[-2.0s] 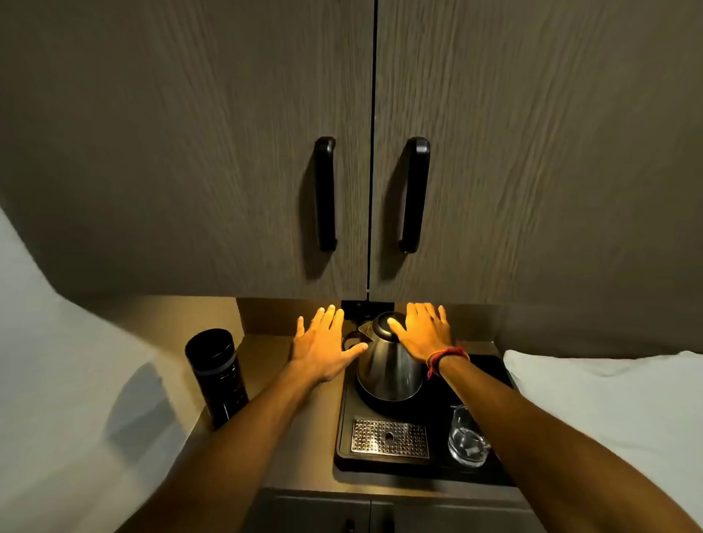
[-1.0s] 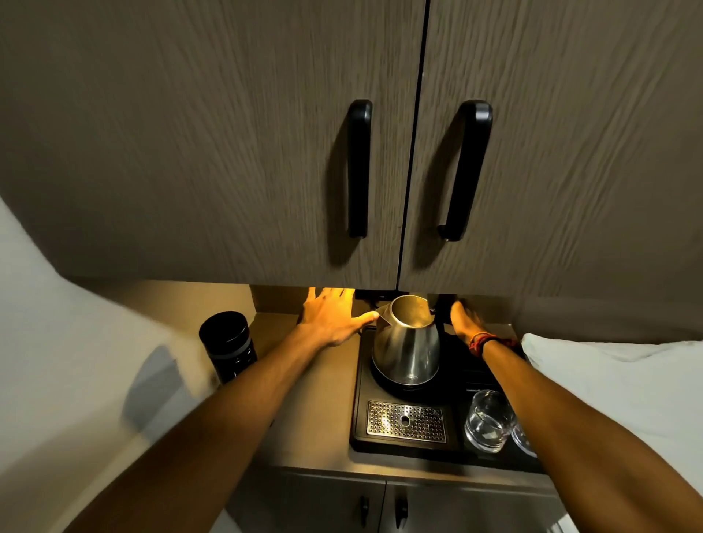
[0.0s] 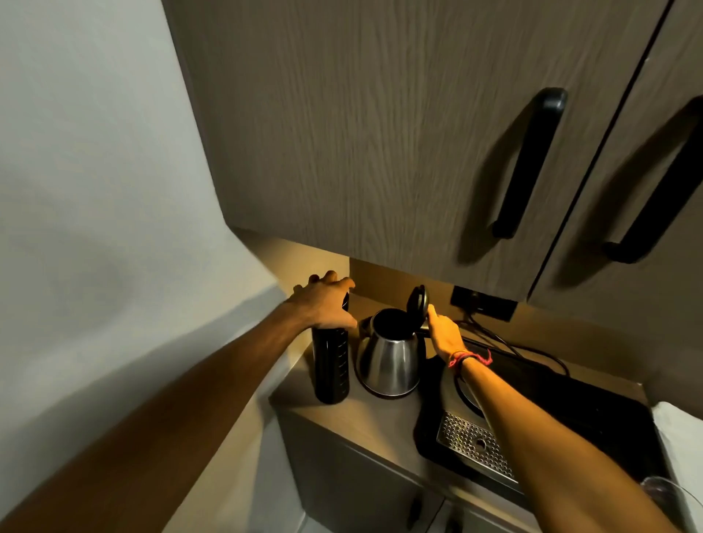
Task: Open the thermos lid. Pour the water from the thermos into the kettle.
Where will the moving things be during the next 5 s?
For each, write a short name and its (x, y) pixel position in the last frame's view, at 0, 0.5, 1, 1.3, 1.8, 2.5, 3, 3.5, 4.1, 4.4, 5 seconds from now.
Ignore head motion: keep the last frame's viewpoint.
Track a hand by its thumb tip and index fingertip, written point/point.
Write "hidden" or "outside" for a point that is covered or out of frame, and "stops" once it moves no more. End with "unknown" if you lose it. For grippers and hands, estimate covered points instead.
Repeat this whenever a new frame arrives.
tall black thermos: (331, 357) (331, 357) (331, 357) (331, 357) (332, 353) (348, 344) (346, 331) (341, 330) (336, 330) stops
round black thermos lid: (333, 299) (342, 284) (391, 422) stops
left hand: (352, 327)/(349, 287) (369, 299)/(351, 266) (396, 443)/(390, 401) (418, 382)/(400, 351) (356, 352)/(330, 320) (363, 345)/(341, 317) (369, 344)/(343, 309) (362, 344)/(341, 310) stops
right hand: (430, 312)/(427, 316) (427, 309)/(437, 292) (427, 313)/(440, 299) (429, 314)/(442, 297) (427, 314)/(442, 299) (425, 310)/(446, 299) stops

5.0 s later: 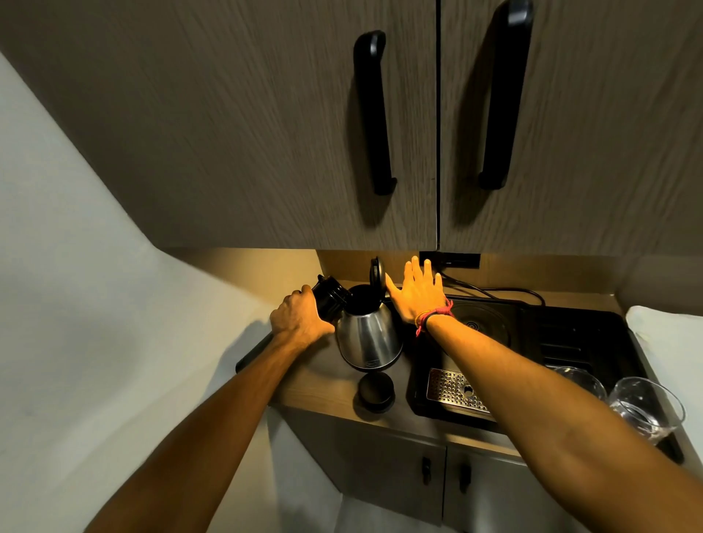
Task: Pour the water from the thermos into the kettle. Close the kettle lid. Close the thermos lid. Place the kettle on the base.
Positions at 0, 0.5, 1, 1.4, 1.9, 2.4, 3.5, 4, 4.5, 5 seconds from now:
stainless steel electric kettle: (368, 331) (368, 331) (362, 331) (370, 335) (370, 335) (370, 335) (370, 335) (370, 335) (377, 325) (451, 308)
tall black thermos: (302, 319) (315, 339) (300, 343) (298, 337) (298, 337) (298, 337) (302, 340) (296, 334) stops
round black thermos lid: (376, 390) (376, 390) (376, 390) (376, 390) (376, 390) (366, 390) (277, 293) stops
left hand: (332, 326)/(307, 297) (335, 326)/(306, 308) (316, 329)/(283, 311) (363, 308)/(347, 271) (374, 337)/(346, 287) (346, 407)/(333, 367) (297, 338)/(262, 325) (371, 322)/(342, 284) (393, 314)/(355, 272) (477, 295)/(442, 266)
right hand: (387, 276)/(411, 263) (388, 283)/(404, 265) (356, 295)/(375, 290) (366, 301)/(366, 281) (366, 309)/(366, 285) (365, 417)/(360, 373) (262, 320)/(262, 280) (375, 311)/(382, 283) unknown

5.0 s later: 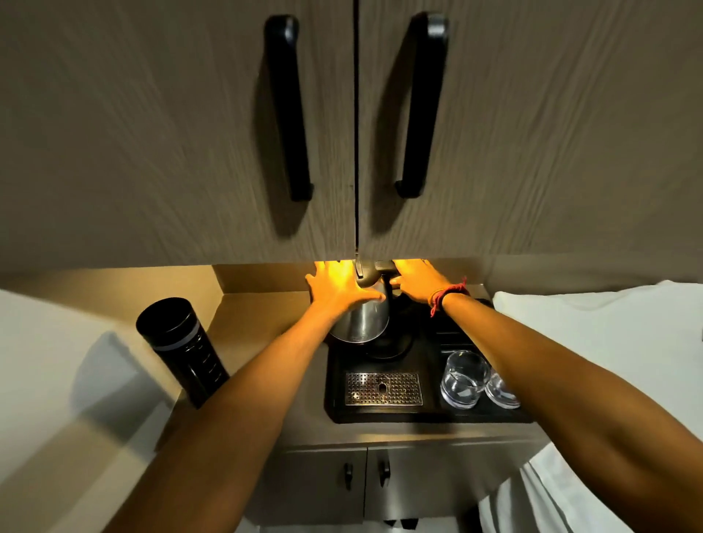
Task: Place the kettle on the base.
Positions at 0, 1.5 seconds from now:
stainless steel electric kettle: (362, 311) (394, 319)
left hand: (386, 296)/(351, 271) (410, 306)/(364, 257)
right hand: (404, 280)/(403, 281) (433, 292)/(438, 263)

